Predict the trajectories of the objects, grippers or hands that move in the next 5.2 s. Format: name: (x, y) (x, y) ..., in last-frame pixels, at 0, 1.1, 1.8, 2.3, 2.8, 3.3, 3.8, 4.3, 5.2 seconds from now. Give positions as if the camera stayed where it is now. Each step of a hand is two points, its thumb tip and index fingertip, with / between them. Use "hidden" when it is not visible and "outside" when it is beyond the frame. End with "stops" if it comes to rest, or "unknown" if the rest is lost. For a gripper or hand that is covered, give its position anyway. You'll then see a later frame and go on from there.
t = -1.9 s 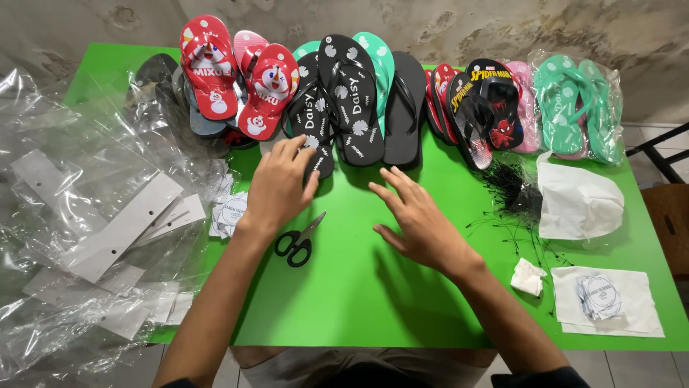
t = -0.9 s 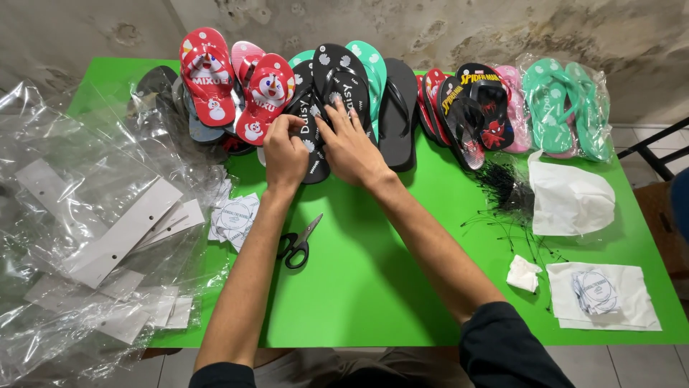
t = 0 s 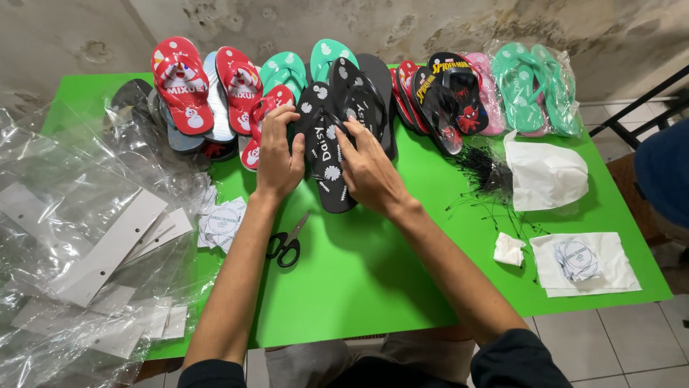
black Daisy flip-flop (left foot): (325, 145) (367, 259) (368, 256) (368, 252) (367, 251) (366, 253) (368, 266) (355, 257) (327, 251)
black Daisy flip-flop (right foot): (358, 110) (409, 234) (411, 232) (415, 228) (416, 227) (414, 229) (413, 236) (414, 253) (408, 244)
small red Mixue flip-flop: (262, 125) (275, 89) (246, 62) (254, 66) (239, 61) (232, 81) stops
left hand: (298, 132)/(298, 117) (280, 106)/(267, 88) (262, 76)/(225, 64) (274, 88)/(241, 80) (259, 81)/(233, 70) (305, 113)/(284, 89) (372, 249)/(359, 227) (338, 232)/(331, 230) (322, 225)/(322, 217)
right hand: (345, 159)/(336, 127) (376, 283)/(391, 238) (376, 284)/(387, 240) (370, 277)/(379, 236) (372, 277)/(375, 240) (370, 279)/(374, 243) (402, 274)/(396, 246) (402, 293)/(399, 270) (397, 288)/(395, 272)

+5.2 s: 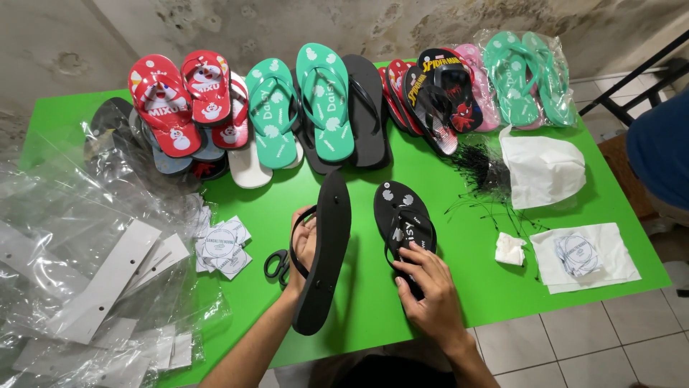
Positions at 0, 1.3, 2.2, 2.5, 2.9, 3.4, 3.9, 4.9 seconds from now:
black Daisy flip-flop (left foot): (325, 248) (287, 222) (306, 230) (307, 231) (312, 230) (336, 193) (365, 209) (367, 226)
black-handled scissors: (280, 266) hidden (347, 284) (352, 290) (385, 267) (385, 197) (402, 185) (405, 187)
left hand: (318, 223)/(318, 215) (272, 232)/(276, 229) (300, 198)/(308, 198) (298, 200)/(304, 201) (300, 200)/(320, 192) (316, 165)/(320, 161) (358, 190)/(331, 180) (321, 192)/(377, 191)
right hand: (398, 280)/(395, 263) (302, 313)/(292, 277) (352, 301)/(358, 288) (361, 309)/(357, 288) (404, 288)/(382, 269) (374, 224)/(374, 194) (382, 200)/(394, 181) (383, 205)/(396, 192)

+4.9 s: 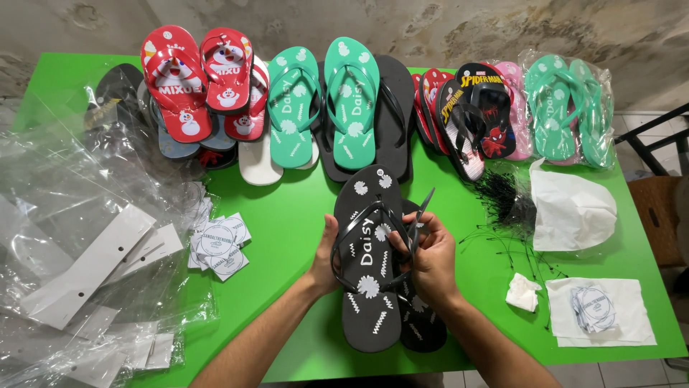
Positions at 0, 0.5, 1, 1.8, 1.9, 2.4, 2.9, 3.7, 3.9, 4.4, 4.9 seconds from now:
black Daisy flip-flop (left foot): (368, 253) (370, 257) (363, 261) (330, 260) (328, 260) (323, 234) (329, 218) (346, 220) (347, 220) (340, 215) (343, 215)
black-handled scissors: (417, 221) (415, 221) (411, 231) (428, 219) (428, 219) (410, 223) (389, 236) (403, 231) stops
left hand: (325, 212)/(385, 218) (334, 224)/(382, 222) (333, 242)/(373, 229) (311, 196)/(385, 242) (303, 196)/(376, 250) (278, 196)/(361, 218) (281, 200)/(352, 203) (319, 233)/(355, 195) (326, 233)/(358, 192) (307, 221)/(353, 187) (316, 226)/(356, 187)
right hand: (389, 234)/(405, 222) (388, 238)/(404, 222) (380, 247)/(398, 231) (400, 231)/(419, 211) (400, 232)/(416, 211) (388, 245)/(396, 220) (368, 261)/(378, 231) (373, 246)/(392, 222) stops

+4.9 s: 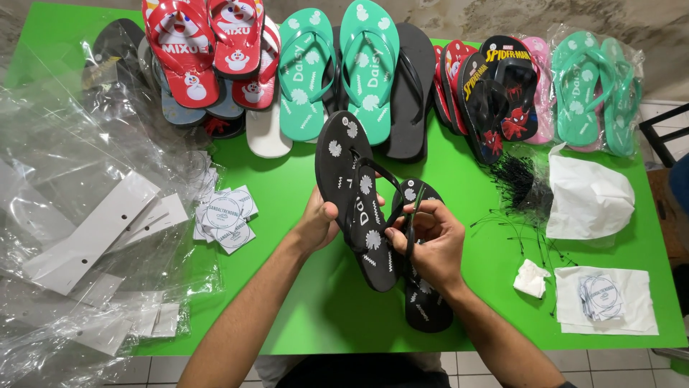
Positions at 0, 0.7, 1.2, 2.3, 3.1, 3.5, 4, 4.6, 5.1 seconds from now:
black Daisy flip-flop (left foot): (354, 199) (340, 200) (327, 201) (366, 176) (367, 186) (370, 185) (390, 174) (384, 173) (388, 164)
black-handled scissors: (412, 218) (417, 218) (407, 253) (443, 211) (425, 217) (422, 218) (436, 217) (432, 218) (416, 229)
left hand: (328, 212)/(370, 171) (309, 208)/(346, 150) (303, 193)/(309, 164) (350, 209)/(374, 182) (343, 197)/(403, 216) (363, 216)/(391, 222) (390, 260)/(402, 217) (400, 255)/(397, 230) (377, 234)/(373, 202)
right hand: (387, 231)/(404, 209) (388, 229)/(406, 207) (371, 275)/(389, 233) (409, 222)/(429, 206) (396, 230)/(413, 212) (393, 233)/(409, 215) (404, 227)/(423, 211) (400, 230)/(421, 211) (389, 240)/(405, 215)

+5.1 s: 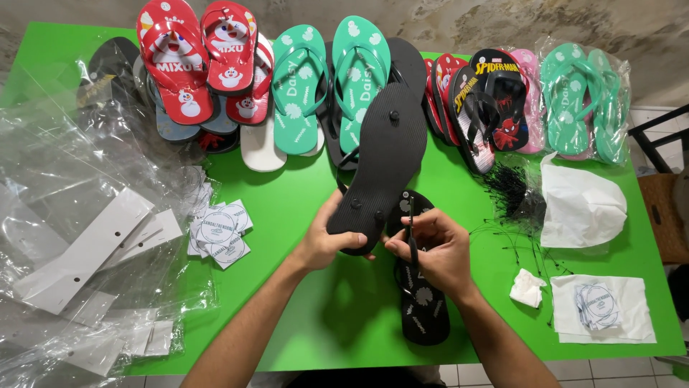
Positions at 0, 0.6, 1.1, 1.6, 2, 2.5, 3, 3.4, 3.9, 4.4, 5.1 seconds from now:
black Daisy flip-flop (left foot): (380, 169) (389, 183) (384, 185) (387, 188) (383, 179) (386, 179) (386, 174) (385, 175) (386, 174) (385, 190) (384, 193)
black-handled scissors: (410, 233) (391, 233) (391, 238) (390, 241) (390, 235) (390, 236) (390, 233) (389, 231) (390, 230) (389, 232) (390, 239)
left hand: (371, 238)/(367, 206) (356, 222)/(355, 216) (352, 224)/(352, 218) (352, 231)/(369, 203) (349, 218)/(354, 209) (355, 225)/(365, 205) (355, 219)/(364, 197) (355, 220)/(363, 200) (354, 218)/(360, 205) (350, 210)/(346, 214) (346, 202)/(350, 215)
right hand: (383, 244)/(399, 219) (386, 251)/(393, 235) (387, 263)/(392, 243) (385, 259)/(392, 247) (386, 251)/(393, 242) (384, 254)/(391, 245) (386, 246)/(392, 238) (386, 248)/(396, 235) (386, 244)/(394, 235) (386, 242)/(391, 232) (382, 258)/(389, 242)

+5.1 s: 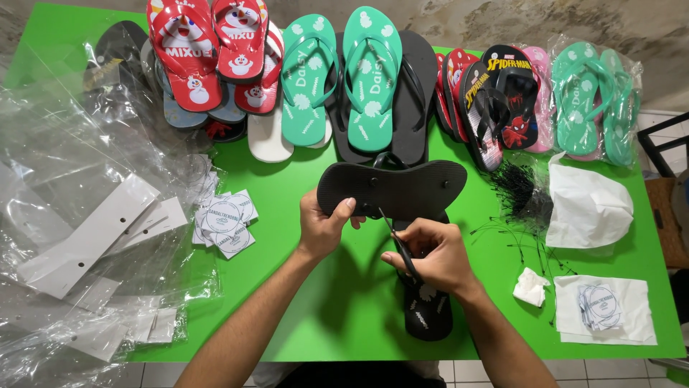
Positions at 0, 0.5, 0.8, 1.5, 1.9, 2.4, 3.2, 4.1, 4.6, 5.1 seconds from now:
black Daisy flip-flop (left foot): (392, 191) (396, 192) (398, 195) (394, 192) (398, 195) (400, 196) (399, 196) (398, 195) (400, 197) (376, 187)
left hand: (353, 198)/(356, 212) (358, 205)/(358, 211) (363, 211)/(360, 218) (351, 203)/(350, 214) (353, 205)/(352, 215) (355, 207)/(356, 215) (354, 206)/(355, 214) (354, 205)/(355, 216) (356, 206)/(359, 215) (332, 190)/(341, 200)

